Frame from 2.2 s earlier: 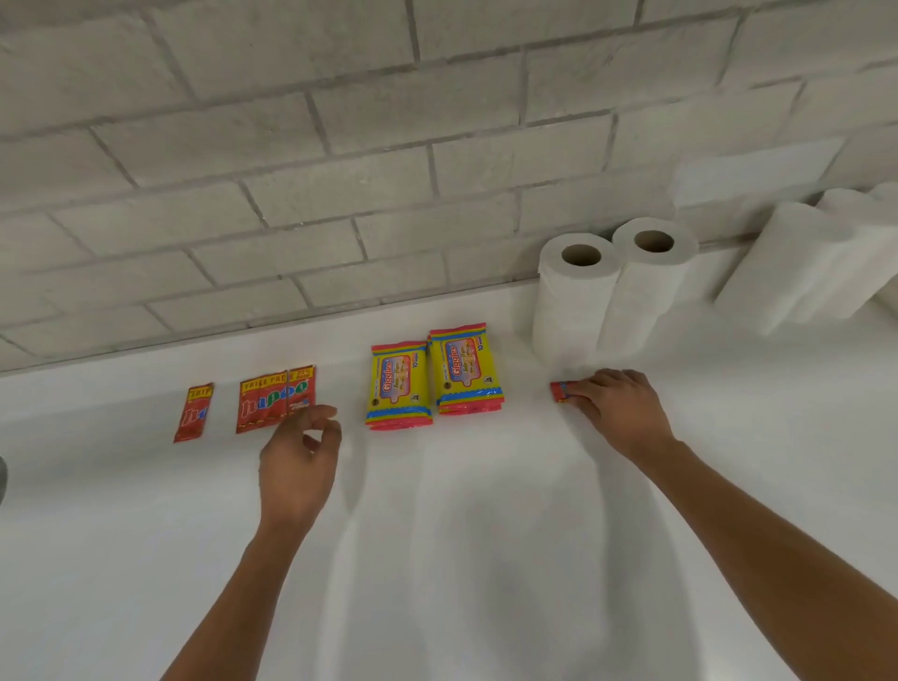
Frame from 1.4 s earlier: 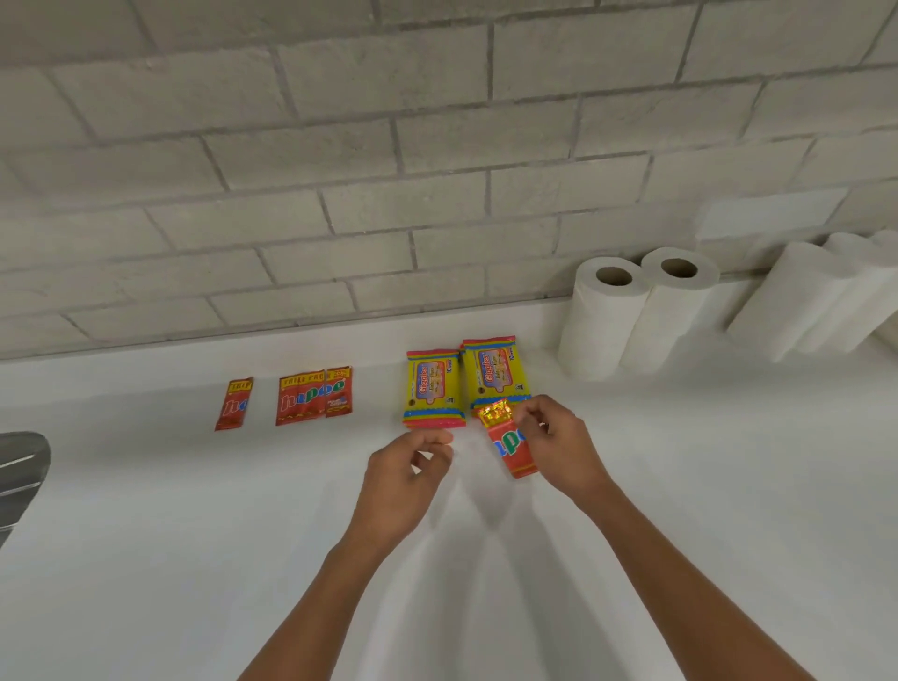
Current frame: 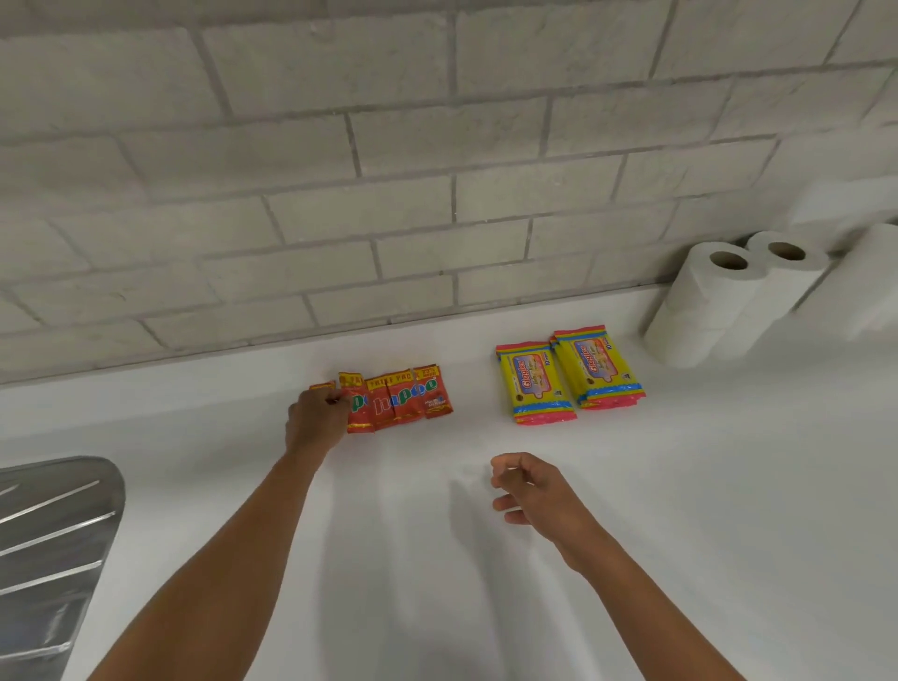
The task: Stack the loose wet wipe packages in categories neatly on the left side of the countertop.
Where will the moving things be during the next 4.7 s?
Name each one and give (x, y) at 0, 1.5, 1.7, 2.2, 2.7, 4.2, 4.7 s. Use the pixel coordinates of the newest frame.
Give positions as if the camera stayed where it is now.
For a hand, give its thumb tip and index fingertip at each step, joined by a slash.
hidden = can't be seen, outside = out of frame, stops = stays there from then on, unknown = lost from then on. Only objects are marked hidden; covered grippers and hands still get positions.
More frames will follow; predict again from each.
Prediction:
left hand: (346, 397)/(346, 394) (357, 435)/(352, 408) (367, 438)/(354, 410) (364, 440)/(351, 405) (349, 437)/(332, 408) (360, 446)/(351, 413) (359, 450)/(350, 414)
right hand: (498, 471)/(489, 470) (413, 437)/(409, 401) (410, 438)/(406, 403) (411, 433)/(406, 400) (410, 433)/(405, 399) (396, 440)/(384, 405) (401, 434)/(397, 403)

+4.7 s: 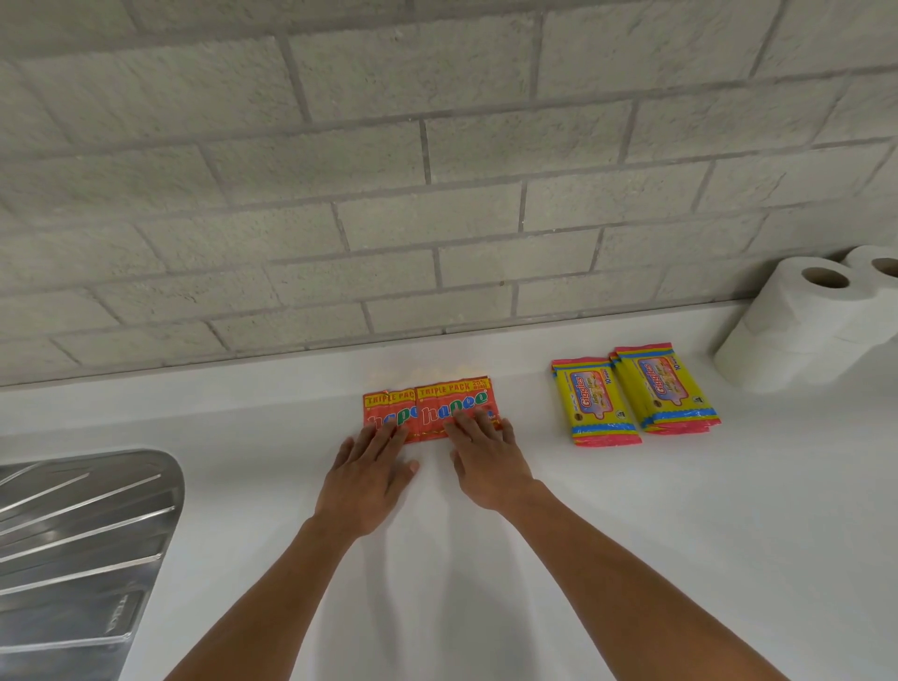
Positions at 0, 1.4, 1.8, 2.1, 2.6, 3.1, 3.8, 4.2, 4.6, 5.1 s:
left hand: (411, 465)/(400, 426) (405, 457)/(385, 422) (405, 460)/(384, 423) (404, 459)/(385, 422) (407, 465)/(399, 425) (409, 464)/(400, 423) (460, 460)/(450, 419) (552, 438)/(527, 390) (600, 428)/(553, 391) (642, 429)/(597, 395)
right hand: (453, 450)/(449, 417) (455, 449)/(449, 416) (453, 449)/(449, 418) (453, 449)/(449, 418) (453, 450)/(450, 417) (453, 449)/(449, 415) (503, 430)/(495, 395) (624, 403)/(619, 374) (685, 395)/(686, 368) (683, 384)/(671, 379)

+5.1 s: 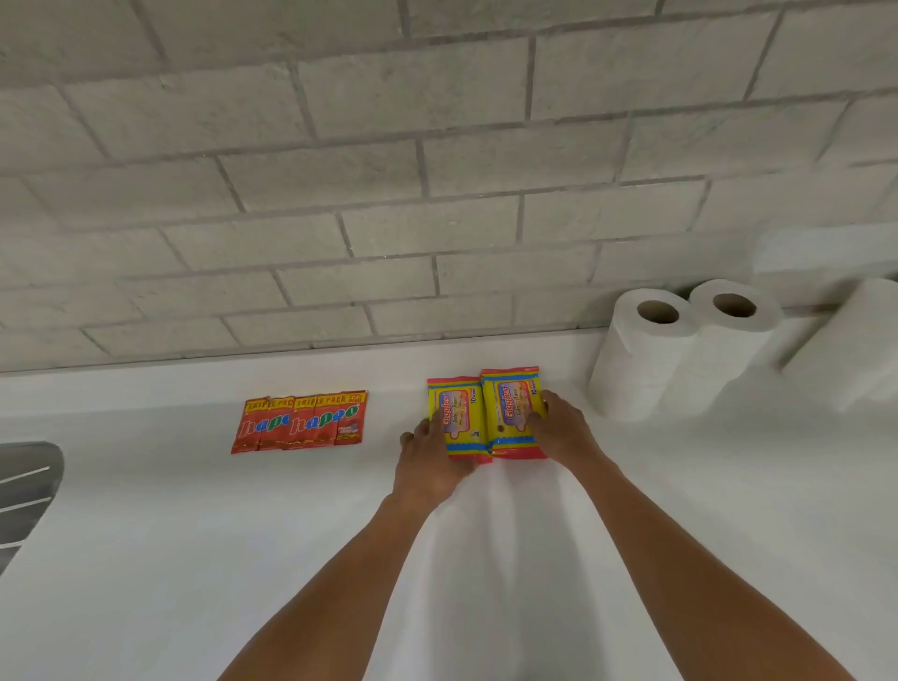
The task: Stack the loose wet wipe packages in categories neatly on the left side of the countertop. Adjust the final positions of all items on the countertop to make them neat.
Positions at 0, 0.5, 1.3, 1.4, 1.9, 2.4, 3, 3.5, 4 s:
left hand: (484, 452)/(455, 416) (488, 449)/(458, 413) (447, 471)/(424, 427) (449, 481)/(425, 433) (525, 493)/(502, 430) (646, 435)/(584, 378) (678, 381)/(610, 339) (676, 375)/(618, 345) (677, 394)/(606, 345)
right hand: (534, 409)/(530, 404) (534, 412)/(529, 409) (558, 465)/(567, 446) (560, 483)/(569, 464) (625, 503)/(631, 484) (750, 432)/(768, 408) (709, 382)/(731, 328) (702, 376)/(728, 332) (711, 391)/(744, 346)

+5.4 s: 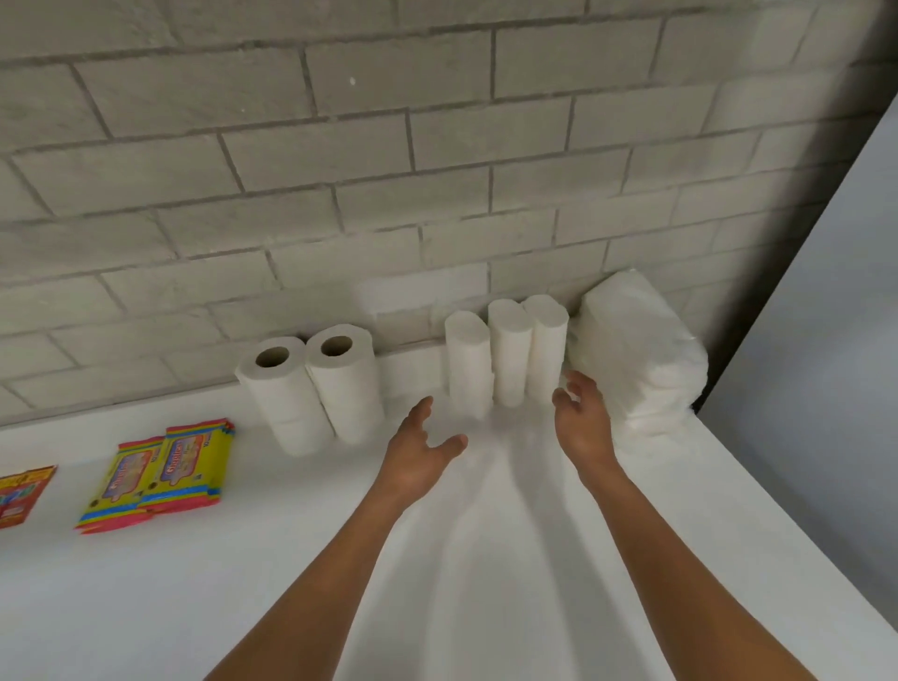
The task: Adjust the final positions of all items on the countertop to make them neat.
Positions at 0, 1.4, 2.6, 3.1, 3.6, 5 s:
three slim white tissue rolls: (508, 354) (491, 352) (479, 357) stops
left hand: (464, 431)/(428, 394) (490, 358)/(457, 336) (474, 402)/(423, 372) (517, 441)/(480, 412) (609, 393)/(570, 372) (639, 336)/(647, 347)
right hand: (560, 392)/(566, 372) (525, 370)/(516, 343) (549, 404)/(547, 368) (562, 421)/(556, 397) (703, 344)/(691, 329) (695, 324)/(664, 339)

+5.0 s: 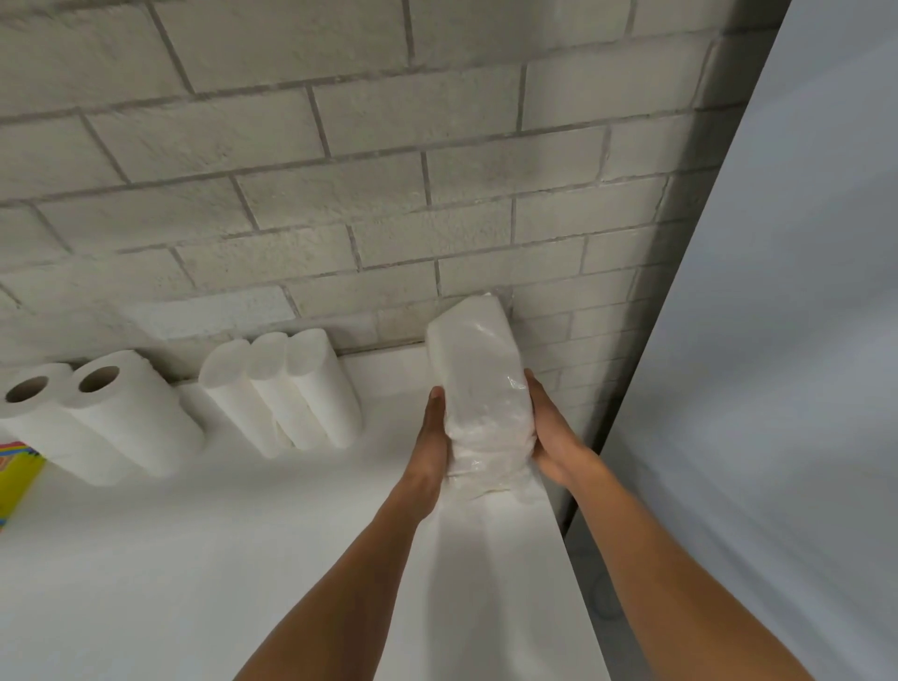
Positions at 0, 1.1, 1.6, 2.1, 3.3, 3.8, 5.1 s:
three slim white tissue rolls: (282, 392) (282, 392) (282, 392) (298, 388) stops
left hand: (439, 387)/(473, 393) (336, 514)/(337, 496) (250, 450)/(217, 419) (276, 437)/(254, 384) (242, 541)/(232, 495) (175, 634)/(170, 573) (36, 470)/outside
right hand: (523, 372)/(489, 386) (436, 385)/(420, 367) (337, 433)/(363, 392) (332, 430)/(349, 376) (320, 516)/(333, 472) (230, 592)/(238, 541) (99, 465)/(173, 409)

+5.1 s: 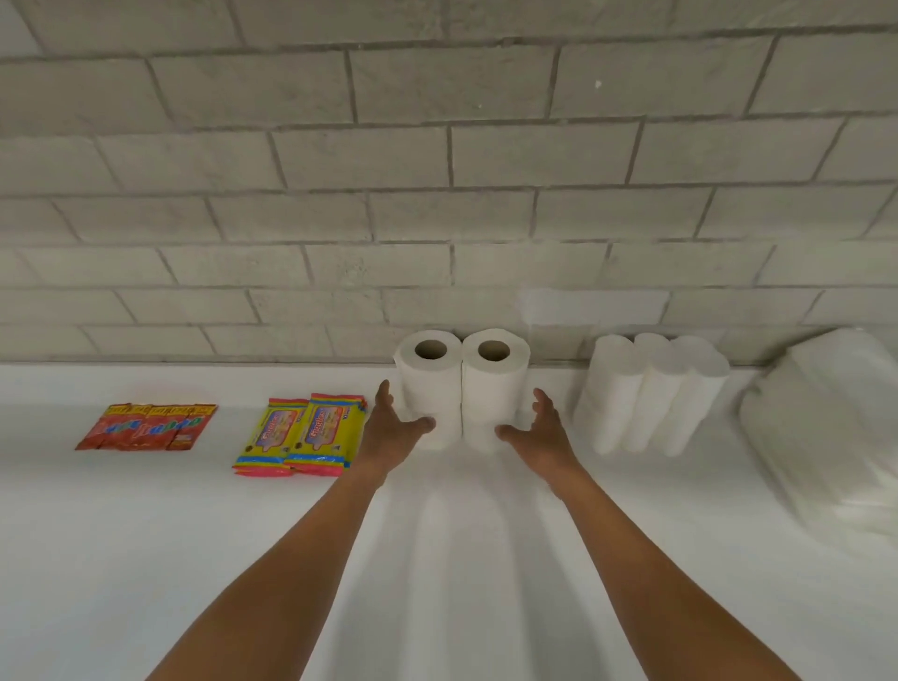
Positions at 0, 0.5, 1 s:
left hand: (432, 420)/(384, 380) (455, 406)/(422, 376) (453, 415)/(415, 380)
right hand: (497, 426)/(538, 387) (488, 415)/(519, 379) (494, 420)/(534, 384)

